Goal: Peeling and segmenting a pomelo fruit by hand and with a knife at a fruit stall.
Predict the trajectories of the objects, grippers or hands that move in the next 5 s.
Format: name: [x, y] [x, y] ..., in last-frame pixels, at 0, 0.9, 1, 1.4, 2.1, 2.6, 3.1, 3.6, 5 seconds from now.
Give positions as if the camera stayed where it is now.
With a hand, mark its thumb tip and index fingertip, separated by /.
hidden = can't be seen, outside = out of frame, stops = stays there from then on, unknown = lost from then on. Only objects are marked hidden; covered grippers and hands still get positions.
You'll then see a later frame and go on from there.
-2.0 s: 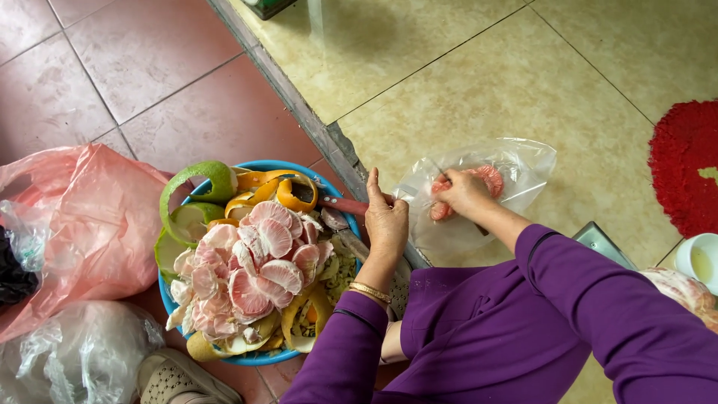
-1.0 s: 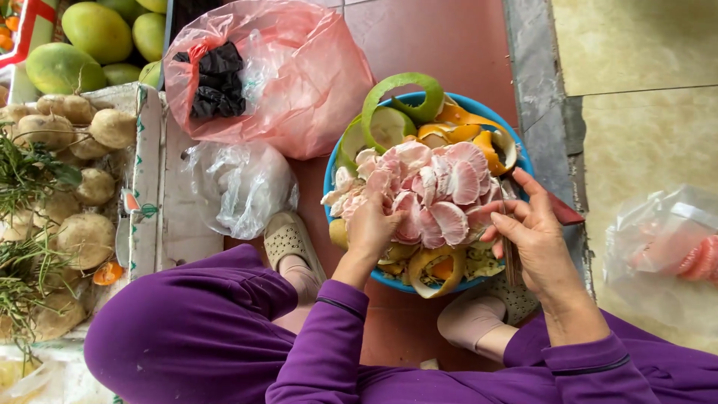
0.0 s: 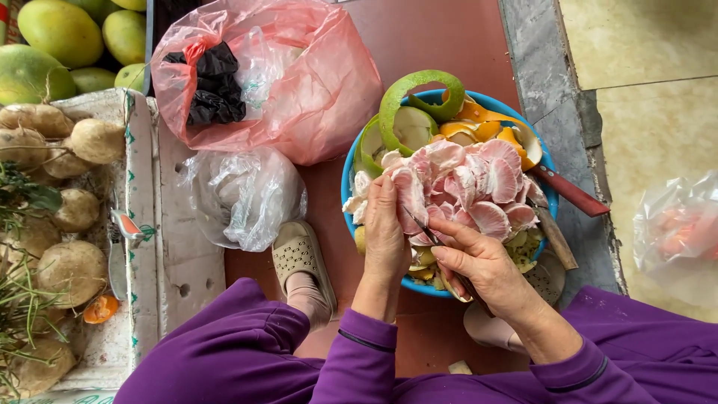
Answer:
small dark-bladed paring knife: [451, 260] [437, 238] [441, 239] [454, 233] [464, 228] [460, 236] [463, 234] [459, 223] [463, 227]
pink pomelo segment with membrane: [411, 204] [422, 208] [422, 208] [426, 206] [423, 214] [431, 214] [427, 217] [424, 222] [424, 227]
left hand: [386, 181]/[396, 172] [399, 186]/[409, 192] [398, 185]/[408, 195] [405, 186]/[414, 197] [403, 185]/[411, 192] [407, 184]/[418, 189] [405, 185]/[416, 191] [407, 188]/[416, 183] [422, 204]/[424, 187]
right hand: [441, 251]/[430, 218] [435, 248]/[431, 214] [438, 251]/[433, 214] [447, 246]/[444, 207] [451, 241]/[452, 194] [455, 244]/[447, 195] [456, 242]/[450, 196] [443, 234]/[435, 193] [458, 241]/[439, 198]

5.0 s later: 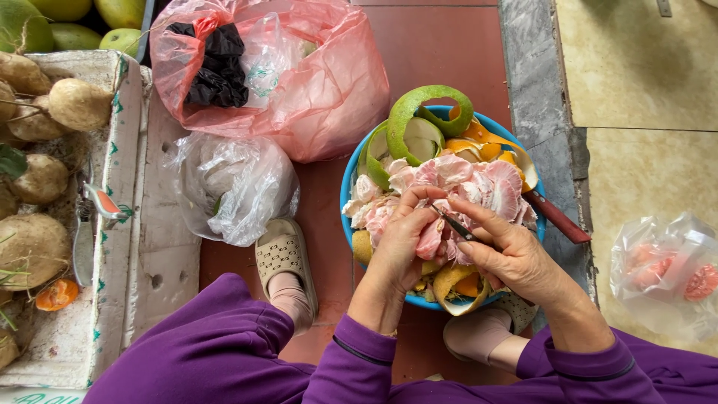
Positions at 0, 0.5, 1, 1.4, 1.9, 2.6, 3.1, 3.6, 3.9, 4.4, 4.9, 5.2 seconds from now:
small dark-bladed paring knife: [468, 236] [493, 245] [498, 249] [498, 243] [493, 265] [382, 247] stops
pink pomelo segment with membrane: [433, 231] [443, 233] [434, 237] [450, 220] [401, 206] [413, 204] [416, 207] [417, 207] [418, 208] [414, 206] [422, 206] [421, 204]
left hand: [434, 207]/[436, 191] [440, 210]/[442, 198] [440, 215]/[448, 206] [465, 228]/[453, 210] [374, 182]/[393, 167] [376, 188]/[410, 165] [393, 184]/[415, 176] [429, 200]/[416, 182] [437, 205]/[420, 187] [410, 196]/[407, 176] [418, 198]/[414, 179] [409, 194]/[410, 177]
right hand: [467, 248]/[453, 203] [483, 229]/[463, 201] [486, 225]/[468, 195] [492, 229]/[475, 196] [474, 217]/[470, 193] [425, 203]/[421, 200] [435, 206]/[429, 199] [428, 226]/[429, 224] [429, 226]/[432, 224] [430, 224]/[430, 217] [438, 227]/[436, 222] [445, 223]/[442, 214]

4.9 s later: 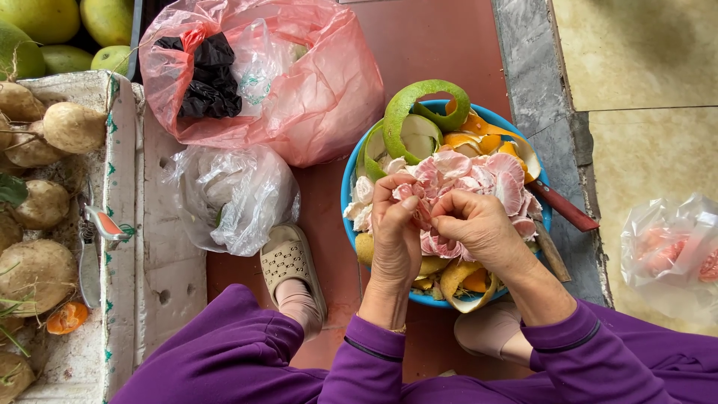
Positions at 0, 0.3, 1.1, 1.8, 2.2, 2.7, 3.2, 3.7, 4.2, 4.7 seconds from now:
pink pomelo segment with membrane: [417, 205] [416, 203] [416, 201] [433, 208] [407, 201] [407, 204] [427, 190] [442, 193] [448, 197] [450, 197]
left hand: [412, 199]/[407, 179] [402, 196]/[403, 178] [389, 184]/[396, 161] [424, 196]/[431, 188] [389, 185]/[401, 174] [399, 179]/[409, 178] [419, 182]/[403, 178] [441, 195]/[428, 177] [459, 200]/[436, 183] [468, 201]/[441, 183]
right hand: [436, 225]/[433, 220] [443, 221]/[439, 212] [437, 214]/[439, 214] [435, 190]/[439, 193] [450, 201]/[451, 183] [500, 146]/[503, 153] [444, 207]/[457, 171] [465, 185]/[468, 179] [466, 178]/[466, 183] [469, 180]/[470, 185]

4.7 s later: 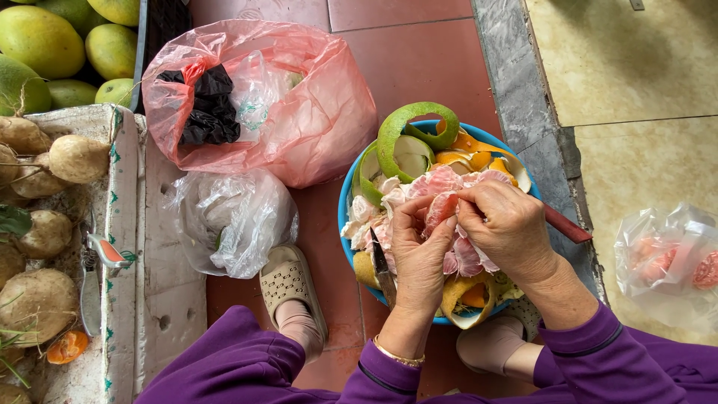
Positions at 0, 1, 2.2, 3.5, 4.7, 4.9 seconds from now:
pink pomelo segment with membrane: [440, 212] [441, 215] [436, 217] [409, 214] [407, 223] [416, 226]
left hand: [457, 215]/[431, 199] [439, 213]/[438, 196] [437, 208]/[431, 191] [397, 206]/[396, 179] [394, 201]/[398, 185] [405, 204]/[411, 188]
right hand: [457, 195]/[458, 200] [468, 215]/[465, 213] [471, 223]/[463, 224] [422, 245]/[428, 246] [465, 232]/[471, 235] [455, 230]/[445, 168]

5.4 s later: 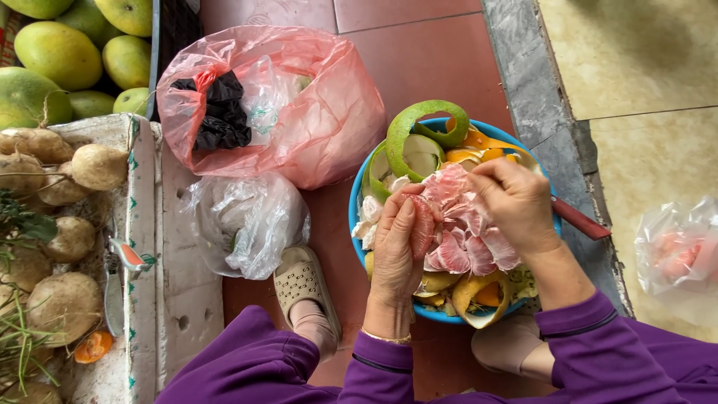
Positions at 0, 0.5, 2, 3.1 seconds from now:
left hand: [407, 201]/[417, 185] [373, 201]/[409, 170] [414, 200]/[418, 185] [418, 200]/[422, 188]
right hand: [464, 182]/[465, 180] [423, 211]/[430, 200] [434, 213]/[432, 206] [435, 211]/[433, 208]

